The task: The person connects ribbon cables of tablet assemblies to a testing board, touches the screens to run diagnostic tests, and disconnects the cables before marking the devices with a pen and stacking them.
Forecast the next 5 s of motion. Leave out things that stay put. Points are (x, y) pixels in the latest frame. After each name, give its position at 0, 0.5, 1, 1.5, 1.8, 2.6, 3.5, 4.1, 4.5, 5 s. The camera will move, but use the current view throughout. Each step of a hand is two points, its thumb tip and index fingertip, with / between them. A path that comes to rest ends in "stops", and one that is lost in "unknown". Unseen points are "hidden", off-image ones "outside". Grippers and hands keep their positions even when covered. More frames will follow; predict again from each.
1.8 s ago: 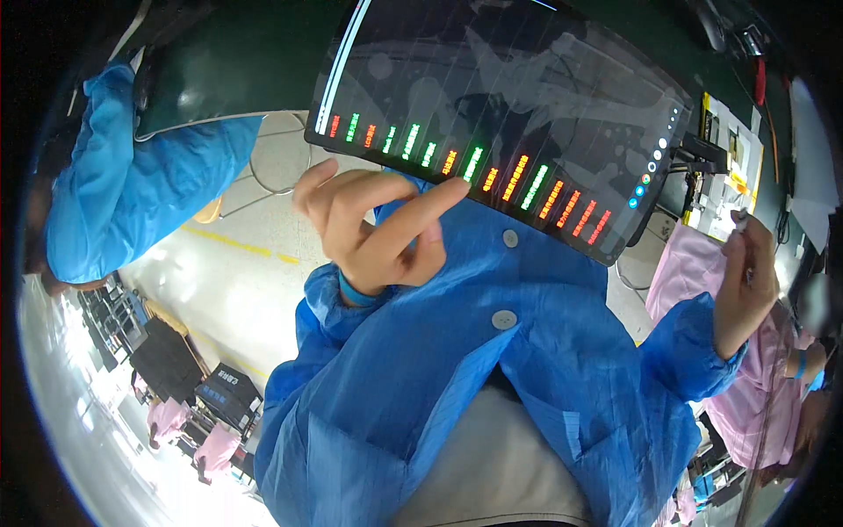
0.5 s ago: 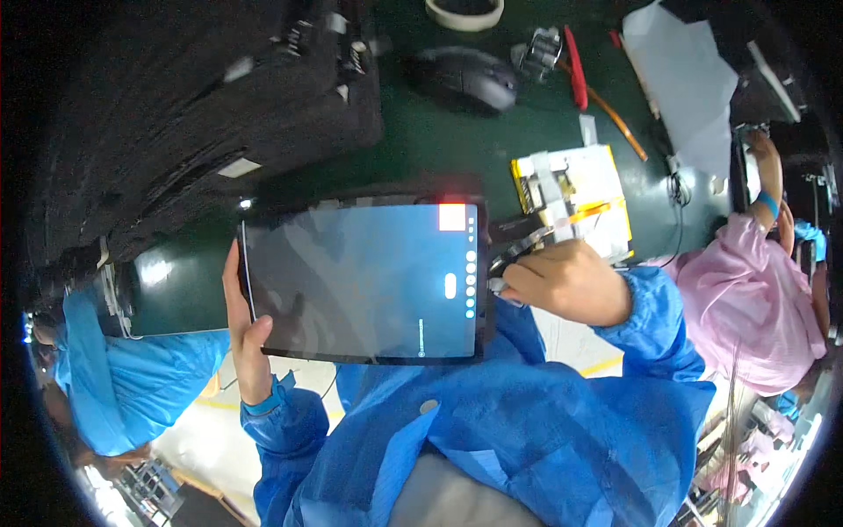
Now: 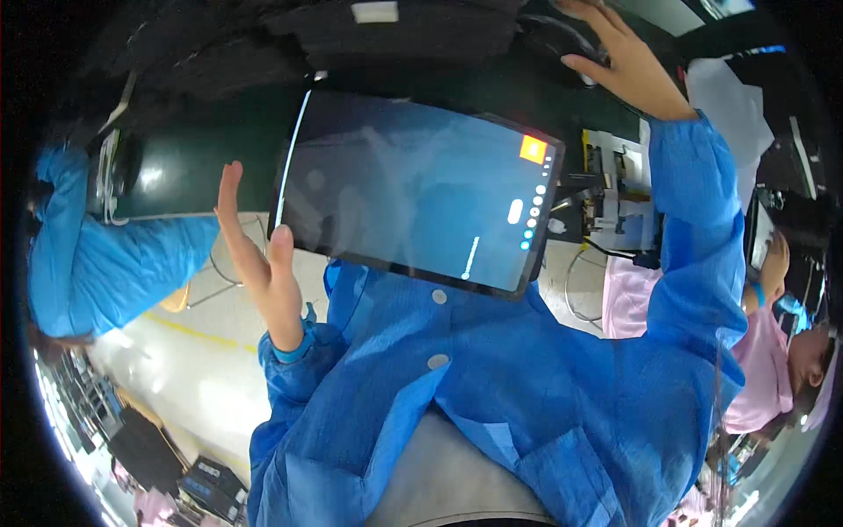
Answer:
left hand: (284, 220)/(231, 172) (284, 224)/(232, 184) (511, 242)/(521, 103) (506, 234)/(537, 124) (499, 235)/(536, 126) (279, 138)/(247, 91) (284, 156)/(280, 99) (240, 240)/(218, 179) (470, 320)/(489, 289) (478, 317)/(488, 280)
right hand: (579, 60)/(571, 8) (576, 53)/(569, 14) (631, 192)/(636, 163) (563, 241)/(570, 228) (563, 250)/(570, 234) (551, 241)/(564, 233) (573, 243)/(592, 232) (569, 49)/outside (574, 56)/(569, 5) (559, 70)/(540, 13)

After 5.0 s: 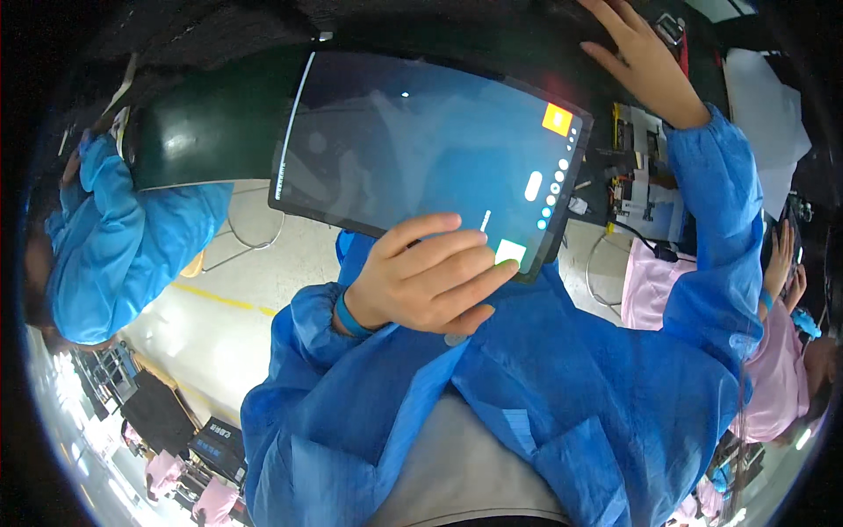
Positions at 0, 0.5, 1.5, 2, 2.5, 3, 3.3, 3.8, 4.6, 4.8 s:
tablet display assembly: (429, 155) (429, 155) (430, 163) (443, 165) (450, 156) stops
black computer mouse: (599, 20) (611, 34) stops
black cable with USB adapter: (578, 206) (578, 206) (568, 209) (716, 156) (701, 234) stops
left hand: (488, 303)/(502, 263) (478, 282)/(493, 234) (552, 196)/(546, 73) (528, 238)/(547, 83) (498, 283)/(556, 251) (479, 273)/(492, 243) (484, 275)/(503, 249) (480, 276)/(499, 240) (276, 238)/(277, 71) (456, 196)/(460, 76)
right hand: (592, 44)/outside (646, 45)/(640, 5) (596, 227)/(595, 210) (708, 165)/(716, 174) (662, 154)/(637, 154) (633, 153)/(621, 157) (632, 157)/(626, 154) (651, 197)/(660, 178) (621, 202)/(632, 180) (622, 200)/(634, 178)

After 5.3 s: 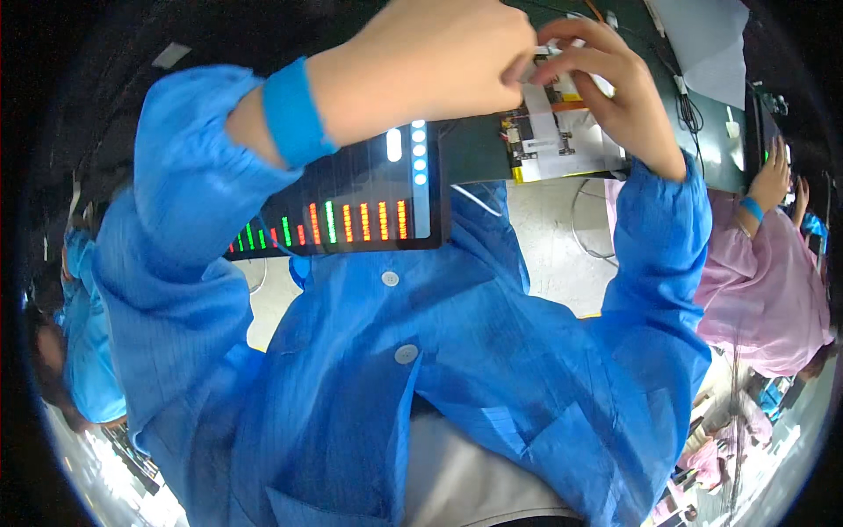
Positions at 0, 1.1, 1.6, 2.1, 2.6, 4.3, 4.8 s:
tablet display assembly: (329, 184) (329, 184) (329, 184) (329, 184) (293, 176) (283, 178) (326, 167)
left hand: (503, 81)/(493, 71) (528, 103)/(521, 90) (521, 107)/(507, 93) (475, 91)/(493, 53) (313, 265)/(313, 174) (298, 120)/(334, 56) (215, 204)/(195, 145)
right hand: (579, 74)/(543, 73) (569, 142)/(548, 112) (555, 149)/(530, 117) (546, 155)/(517, 125) (471, 233)/(442, 190) (387, 172)/(368, 95) outside

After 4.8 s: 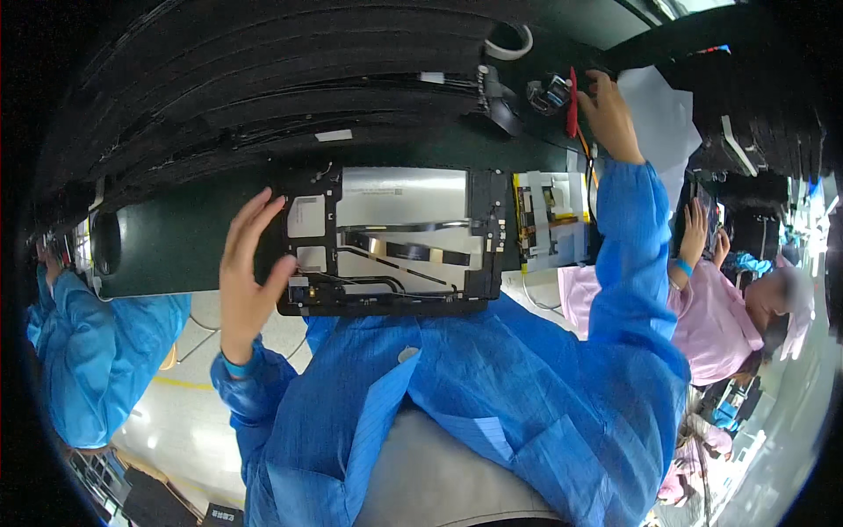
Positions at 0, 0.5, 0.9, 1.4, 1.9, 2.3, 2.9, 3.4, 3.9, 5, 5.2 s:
tablet display assembly: (393, 241) (392, 240) (389, 240) (387, 245) (385, 243) (389, 238) (392, 242) (479, 280) (536, 253) outside outside
red pen: (573, 103) (575, 113) (561, 319) (519, 326) (600, 318) (590, 128) (570, 125) stops
left hand: (292, 256)/(281, 196) (298, 262)/(262, 207) (255, 251)/(243, 207) (256, 246)/(242, 206) (254, 244)/(243, 207) (262, 257)/(248, 217) (304, 292)/(276, 210) (371, 355)/(392, 315) (432, 320)/(471, 309) (382, 266)/(398, 223) (380, 287)/(415, 234)
right hand: (581, 94)/(587, 68) (592, 99)/(590, 91) (564, 301)/(549, 277) (497, 268)/(498, 289) (602, 251)/(598, 266) (607, 123)/(606, 112) (489, 290)/(506, 254) (586, 335)/(592, 293) (620, 332)/(603, 303) outside outside

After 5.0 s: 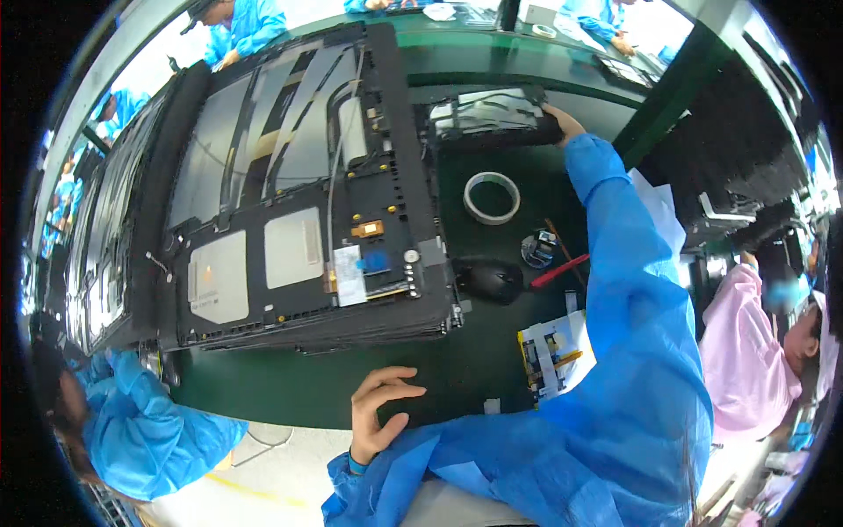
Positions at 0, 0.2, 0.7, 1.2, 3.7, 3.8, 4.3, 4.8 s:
tablet display assembly: (296, 184) (296, 184) (296, 184) (296, 184) (452, 403) (432, 401) (396, 398) (409, 404)
left hand: (408, 421)/(418, 388) (399, 441)/(425, 402) outside outside/(408, 508) (238, 493)/(255, 359) (294, 441)/(272, 359) (338, 422)/(292, 375) (360, 462)/(311, 389)
right hand: (543, 104)/(538, 108) (555, 105)/(558, 103) (551, 215)/(537, 205) (571, 164)/(558, 135) (532, 382)/(501, 320) (501, 375)/(465, 318) (444, 364)/(413, 325) (489, 452)/(463, 398)

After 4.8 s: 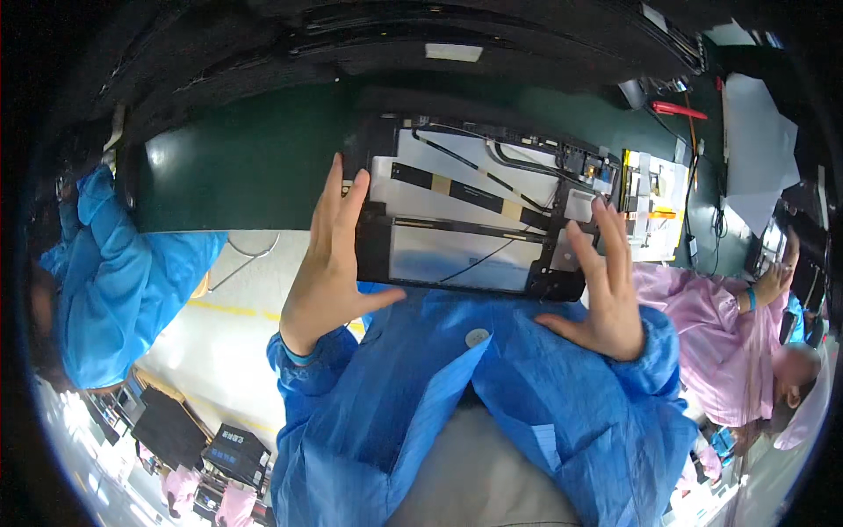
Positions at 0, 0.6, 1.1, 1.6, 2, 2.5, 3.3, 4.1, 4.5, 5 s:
tablet display assembly: (481, 211) (494, 207) (501, 211) (497, 212) (492, 211) (448, 268) (534, 208) (506, 216) (514, 206) (514, 206)
left hand: (397, 288)/(350, 169) (442, 251)/(456, 178) (442, 222)/(473, 178) (439, 208)/(470, 174) (378, 226)/(361, 158) (370, 404)/(306, 277) (529, 306)/(576, 280) (440, 286)/(422, 173) (619, 259)/(644, 230) (617, 199)/(605, 194)
right hand: (558, 299)/(572, 222) (560, 275)/(586, 223) (498, 305)/(496, 282) (485, 275)/(482, 238) (438, 224)/(452, 156) (424, 312)/(412, 195) (595, 236)/(596, 198) (585, 231)/(611, 189) (632, 244)/(670, 214) (662, 257)/(685, 234)

